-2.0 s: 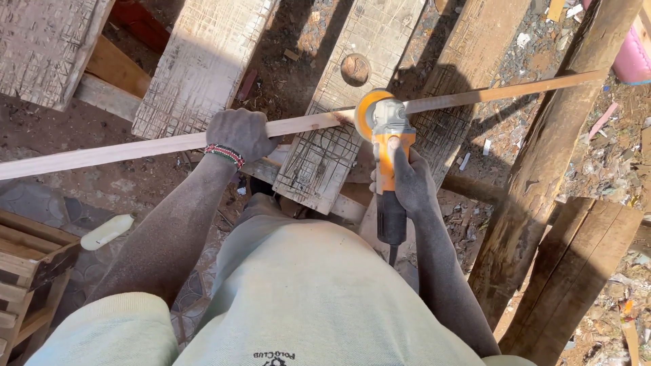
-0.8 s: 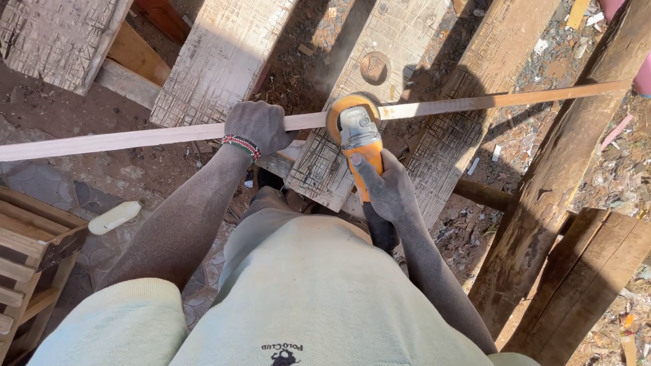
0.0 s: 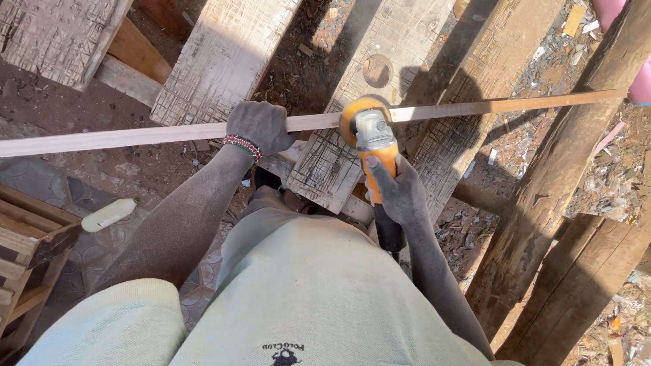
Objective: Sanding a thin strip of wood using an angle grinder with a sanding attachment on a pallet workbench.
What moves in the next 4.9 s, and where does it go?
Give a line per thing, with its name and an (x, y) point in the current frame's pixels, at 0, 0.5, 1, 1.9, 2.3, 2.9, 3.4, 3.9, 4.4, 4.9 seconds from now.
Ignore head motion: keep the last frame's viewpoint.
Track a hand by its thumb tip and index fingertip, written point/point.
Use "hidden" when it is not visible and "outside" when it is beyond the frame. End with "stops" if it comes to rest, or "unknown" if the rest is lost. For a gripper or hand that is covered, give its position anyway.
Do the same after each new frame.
orange angle grinder: (378, 165) (353, 164) (429, 160) (369, 158) (384, 157) (412, 160) (486, 153) (422, 150) (506, 145) (473, 154)
right hand: (369, 155)/(372, 169) (337, 163)/(344, 159) (430, 148)/(426, 153) (366, 149)/(366, 162) (375, 149)/(379, 156) (409, 146)/(409, 151) (506, 128)/(469, 146) (418, 129)/(409, 143) (526, 115)/(480, 141) (485, 130)/(454, 145)

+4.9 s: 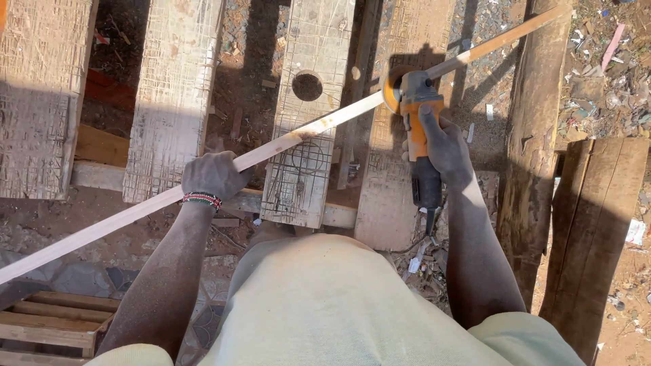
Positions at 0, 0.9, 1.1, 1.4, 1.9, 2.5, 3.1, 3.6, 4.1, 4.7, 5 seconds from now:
orange angle grinder: (420, 128) (427, 124) (440, 116) (353, 152) (420, 128) (334, 172) (349, 162) (329, 176) (323, 181) (445, 169) (465, 198)
left hand: (251, 171)/(236, 167) (248, 172)/(235, 166) (250, 172)/(235, 166) (252, 171)/(235, 167) (253, 170)/(237, 166) (253, 170)/(237, 166) (254, 172)/(236, 166) (255, 171)/(239, 167) (249, 172)/(237, 166) (246, 178)/(234, 164) (306, 166)/(289, 124)
right hand: (416, 103)/(403, 125) (423, 100)/(412, 118) (445, 88)/(422, 115) (345, 141)/(346, 153) (421, 104)/(403, 125) (326, 163)/(330, 173) (328, 164)/(330, 177) (323, 167)/(325, 178) (316, 172)/(320, 186) (455, 142)/(431, 161) (474, 175)/(446, 195)

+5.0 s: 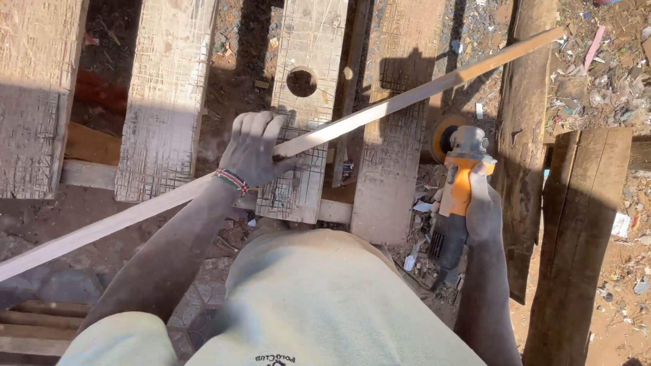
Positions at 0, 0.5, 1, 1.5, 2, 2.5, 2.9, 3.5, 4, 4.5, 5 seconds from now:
orange angle grinder: (459, 185) (476, 201) (461, 170) (472, 134) (485, 33) (459, 31) (383, 102) (442, 34) (365, 131) (424, 50) (408, 76)
long thin wood strip: (175, 198) (198, 190) (157, 233) (143, 240) (143, 238) (139, 246) (144, 244) (138, 249) stops
left hand: (301, 159)/(282, 117) (357, 122)/(351, 107) (295, 145)/(287, 131) (322, 127)/(307, 97) (316, 116)/(305, 103) (309, 116)/(303, 110) (311, 129)/(295, 120) stops
right hand: (466, 162)/(440, 183) (501, 190)/(467, 193) (477, 144)/(444, 156) (497, 108)/(459, 127) outside/(474, 31) outside/(445, 28) (381, 83)/(377, 100) outside/(423, 44) (357, 122)/(361, 128) (422, 15)/(407, 57) (393, 48)/(391, 86)

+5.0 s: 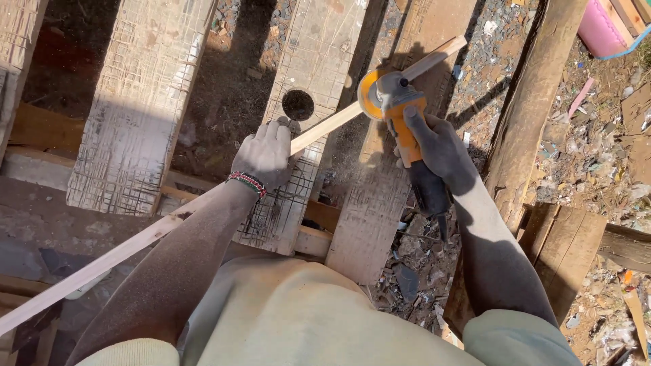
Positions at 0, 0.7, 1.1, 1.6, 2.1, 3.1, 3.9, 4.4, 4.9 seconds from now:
orange angle grinder: (409, 134) (398, 141) (463, 97) (380, 154) (455, 104) (326, 93) (325, 96) (338, 113) (456, 212)
long thin wood strip: (79, 279) (89, 272) (81, 278) (80, 281) (80, 285) (54, 307) (35, 317) (69, 286) (221, 180)
left hand: (297, 156)/(283, 141) (298, 159)/(280, 144) (298, 156)/(280, 142) (299, 156)/(280, 142) (304, 151)/(284, 138) (305, 152)/(286, 135) (78, 287)/(6, 261) (28, 324)/(25, 305) (183, 212)/(163, 199)
right hand: (400, 106)/(389, 136) (395, 120)/(382, 135) (470, 61)/(444, 95) (385, 139)/(376, 150) (470, 75)/(441, 99) (316, 82)/(321, 87) (317, 99)/(321, 86) (329, 111)/(333, 110) (467, 214)/(441, 203)

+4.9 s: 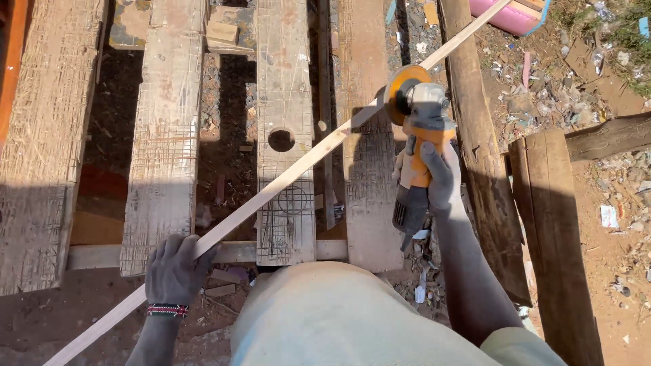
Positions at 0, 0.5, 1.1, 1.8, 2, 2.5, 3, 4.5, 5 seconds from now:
orange angle grinder: (420, 150) (477, 207) (410, 207) (368, 216) (374, 214) (371, 207) (319, 220) (277, 244) (268, 247)
long thin wood strip: (239, 217) (349, 160) (346, 164) (405, 120) (427, 99) (451, 85) (425, 99) (383, 111) (386, 108)
left hand: (216, 251)/(197, 247) (378, 140)/(369, 149) (140, 290)/(88, 271) (179, 260)/(154, 256) (234, 225)/(209, 221) (245, 226)/(224, 219) (232, 237)/(222, 221) stops
right hand: (426, 146)/(408, 151) (492, 202)/(471, 187) (419, 194)/(404, 195) (360, 211)/(362, 194) (364, 210)/(367, 194) (359, 205)/(365, 193) (300, 216)/(309, 209) (261, 236)/(272, 241) (252, 243)/(267, 252)

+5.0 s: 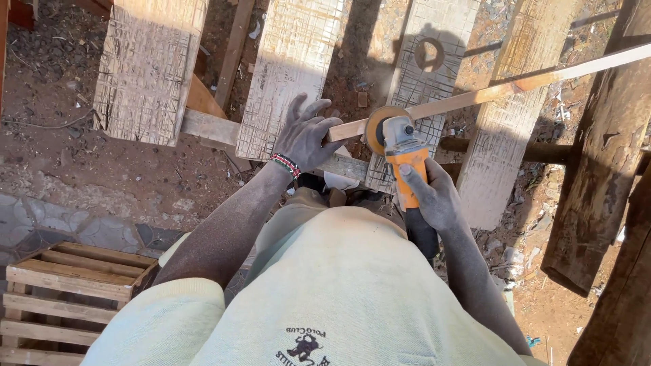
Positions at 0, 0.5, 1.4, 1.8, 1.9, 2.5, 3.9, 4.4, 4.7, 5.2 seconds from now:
orange angle grinder: (409, 173) (409, 173) (454, 159) (423, 158) (416, 157) (415, 161) (410, 157) (411, 155) (405, 158) (408, 162)
long thin wood strip: (629, 56) (626, 57) (597, 60) (612, 64) (612, 66) (609, 69) (610, 64) (607, 63) stops
right hand: (398, 164)/(400, 176) (400, 165)/(399, 171) (449, 155)/(451, 132) (411, 155)/(414, 148) (404, 155)/(407, 146) (402, 161)/(405, 157) (399, 154)/(398, 150) (397, 151)/(395, 147) (389, 157)/(388, 154) (398, 159)/(394, 154)

